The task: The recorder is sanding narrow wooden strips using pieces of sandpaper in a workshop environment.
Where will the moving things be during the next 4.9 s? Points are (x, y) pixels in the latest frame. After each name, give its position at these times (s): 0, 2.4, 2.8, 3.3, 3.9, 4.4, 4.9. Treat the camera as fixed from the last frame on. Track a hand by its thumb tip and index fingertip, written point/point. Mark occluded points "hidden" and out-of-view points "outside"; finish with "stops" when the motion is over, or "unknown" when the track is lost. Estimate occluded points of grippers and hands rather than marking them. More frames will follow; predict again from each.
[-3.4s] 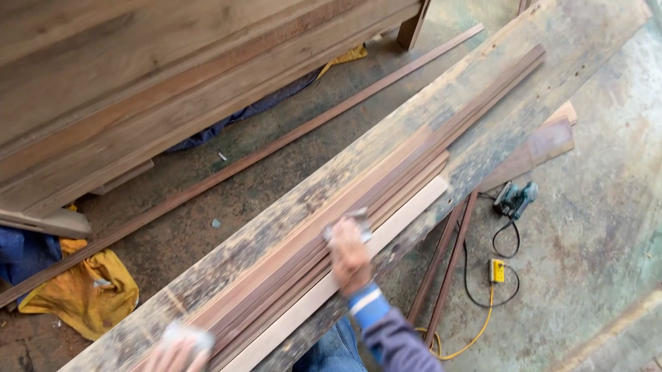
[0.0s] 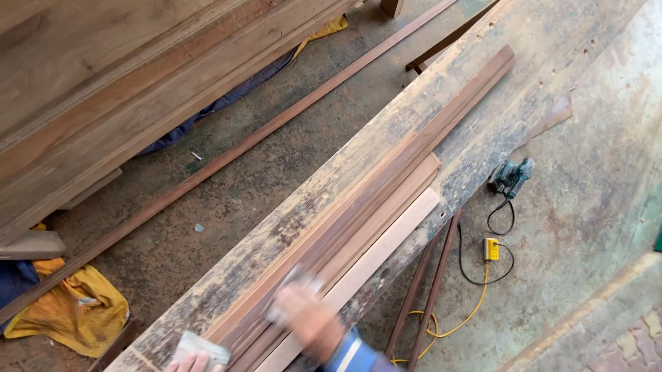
small folded sandpaper: (295, 295) (444, 133) (447, 135) (445, 135) (432, 131) (414, 121) hidden
larger grey sandpaper sheet: hidden hidden (395, 184) (383, 188) (375, 186) (187, 337) (186, 337)
long dark wooden strip: hidden (270, 306) (277, 321) (271, 318) (256, 318) (251, 302) (269, 289)
right hand: (289, 299)/(286, 289) (429, 145)/(431, 131) (431, 147)/(434, 132) (430, 147)/(433, 132) (419, 144)/(418, 129) (419, 138)/(418, 129) (403, 132)/(399, 123)

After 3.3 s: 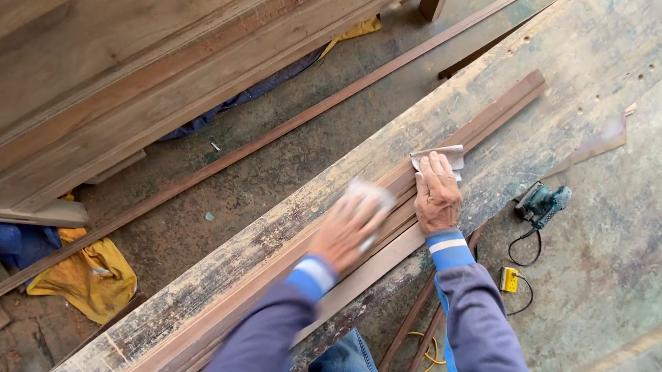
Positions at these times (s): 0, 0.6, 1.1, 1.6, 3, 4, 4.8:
small folded sandpaper: (438, 161) (425, 155) (410, 141) hidden (261, 290) (331, 235) (339, 225)
larger grey sandpaper sheet: (366, 208) (358, 204) (149, 330) (148, 330) outside outside (187, 351)
long dark wooden strip: (230, 327) (218, 322) (225, 300) (249, 287) (204, 335) (186, 345) (173, 346)
left hand: (359, 239)/(377, 211) (353, 236)/(369, 207) (170, 350)/(180, 320) (163, 352)/(172, 323) outside outside outside/(211, 343)
right hand: (421, 172)/(426, 156) (409, 166)/(411, 151) (413, 160)/(413, 150) (400, 149)/(397, 139) (267, 308)/(251, 295) (318, 246)/(323, 229) (322, 238)/(325, 220)

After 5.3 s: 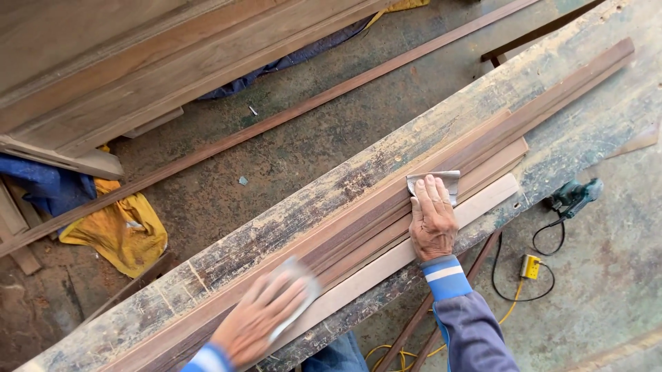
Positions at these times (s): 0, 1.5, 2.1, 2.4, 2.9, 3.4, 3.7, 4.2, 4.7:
small folded sandpaper: (433, 186) (432, 184) (428, 181) (430, 176) (189, 345) (201, 346) (281, 299) (350, 240) (325, 258)
larger grey sandpaper sheet: (291, 292) (352, 237) (285, 284) (223, 322) outside outside outside outside (269, 294)
long dark wooden strip: (267, 293) (272, 280) (276, 279) (290, 273) (266, 282) (249, 291) (257, 287) (269, 282) (258, 290)
left hand: (292, 316)/(311, 287) (335, 271)/(357, 246) (283, 312)/(297, 284) (214, 349)/(238, 325) outside outside outside outside (261, 324)/(280, 298)
right hand: (415, 198)/(419, 181) (414, 194)/(419, 179) (413, 196)/(418, 181) (423, 195)/(423, 180) (187, 358)/(187, 337) (194, 346)/(194, 336) (255, 307)/(254, 301) (327, 249)/(330, 237) (307, 269)/(311, 251)

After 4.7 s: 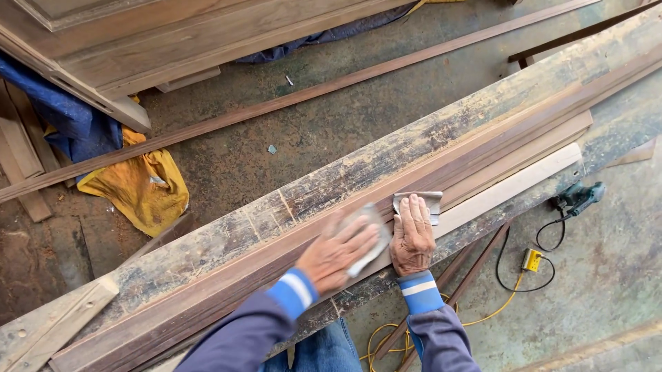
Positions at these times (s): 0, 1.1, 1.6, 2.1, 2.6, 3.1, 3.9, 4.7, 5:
small folded sandpaper: (418, 207) (283, 283) (380, 225) (382, 221) (394, 218) (338, 249) (391, 218) (438, 197) (365, 230)
larger grey sandpaper sheet: (361, 237) (151, 300) (148, 313) (149, 309) (161, 305) stops
left hand: (350, 264)/(374, 240) (159, 329)/(165, 295) (154, 341)/(161, 310) (168, 335)/(166, 302) (177, 332)/(177, 299) (179, 331)/(179, 300) (178, 334)/(176, 301) (179, 338)/(180, 309) (181, 337)/(181, 305)
right hand: (398, 217)/(405, 200) (286, 294)/(282, 276) (377, 238)/(372, 215) (380, 237)/(367, 223) (381, 233)/(371, 221) (328, 251)/(328, 242) (388, 217)/(385, 213) (426, 205)/(421, 198) (359, 238)/(355, 226)

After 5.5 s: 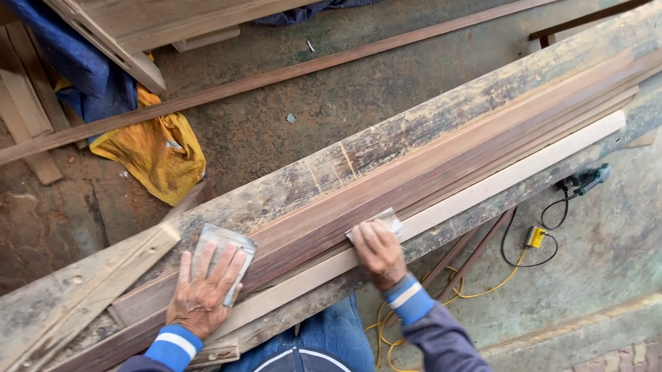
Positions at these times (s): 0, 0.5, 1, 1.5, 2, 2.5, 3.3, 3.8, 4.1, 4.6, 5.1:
small folded sandpaper: (374, 226) (345, 241) (336, 245) (348, 253) (315, 267) (251, 294) (294, 269) (317, 256) (197, 312) (273, 268) (380, 223)
larger grey sandpaper sheet: (222, 259) (225, 259) (220, 259) (207, 265) (198, 261) (134, 283) (105, 285) (101, 285) (99, 286) (100, 284) (183, 276)
long dark wooden strip: (400, 198) (396, 200) (385, 205) (382, 223) (388, 221) (389, 219) (380, 209) (382, 207) (380, 204) (398, 187) (409, 196)
left hand: (239, 286)/(244, 255) (242, 281)/(244, 252) (239, 283)/(239, 253) (212, 284)/(214, 250) (196, 281)/(202, 242) (149, 289)/(140, 258) (131, 304)/(117, 274) (126, 306)/(114, 275) (124, 307)/(112, 276) (125, 308)/(117, 277) (205, 296)/(203, 265)
right hand: (369, 234)/(366, 221) (341, 245)/(335, 241) (326, 260)/(317, 248) (326, 265)/(316, 255) (298, 284)/(288, 268) (234, 320)/(224, 296) (280, 286)/(262, 273) (302, 268)/(287, 259) (196, 331)/(181, 317) (276, 285)/(261, 270) (367, 239)/(363, 221)

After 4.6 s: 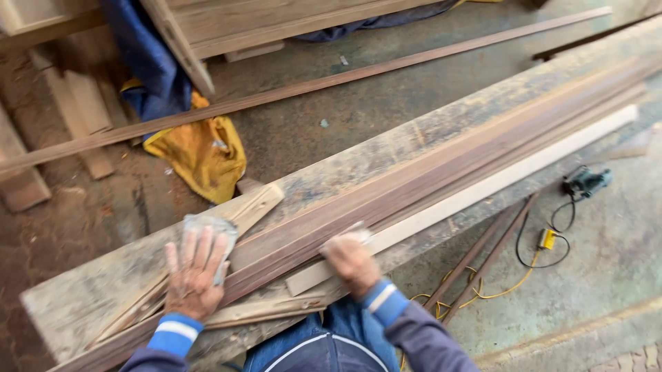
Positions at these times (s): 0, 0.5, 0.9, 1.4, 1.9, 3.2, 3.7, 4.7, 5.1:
small folded sandpaper: (348, 238) (444, 196) (527, 161) (554, 151) (594, 140) (592, 135) (532, 158) (512, 161) (548, 141)
larger grey sandpaper sheet: (208, 245) (280, 238) (364, 207) (355, 213) (348, 216) (343, 216) (352, 215) (350, 215) (342, 218)
long dark wooden strip: (465, 161) (469, 172) (446, 186) (434, 191) (425, 195) (420, 194) (429, 192) (429, 191) (421, 195)
left hand: (226, 268)/(223, 239) (296, 258)/(297, 229) (377, 227)/(383, 201) (366, 237)/(373, 209) (359, 239)/(364, 213) (354, 241)/(361, 214) (362, 238)/(369, 211) (361, 239)/(367, 212) (354, 244)/(360, 217)
right hand: (350, 253)/(339, 239) (432, 210)/(430, 194) (505, 169)/(504, 162) (530, 160)/(530, 154) (578, 139)/(577, 135) (564, 138)/(567, 135) (511, 163)/(512, 159) (512, 160)/(508, 156) (547, 136)/(539, 138)

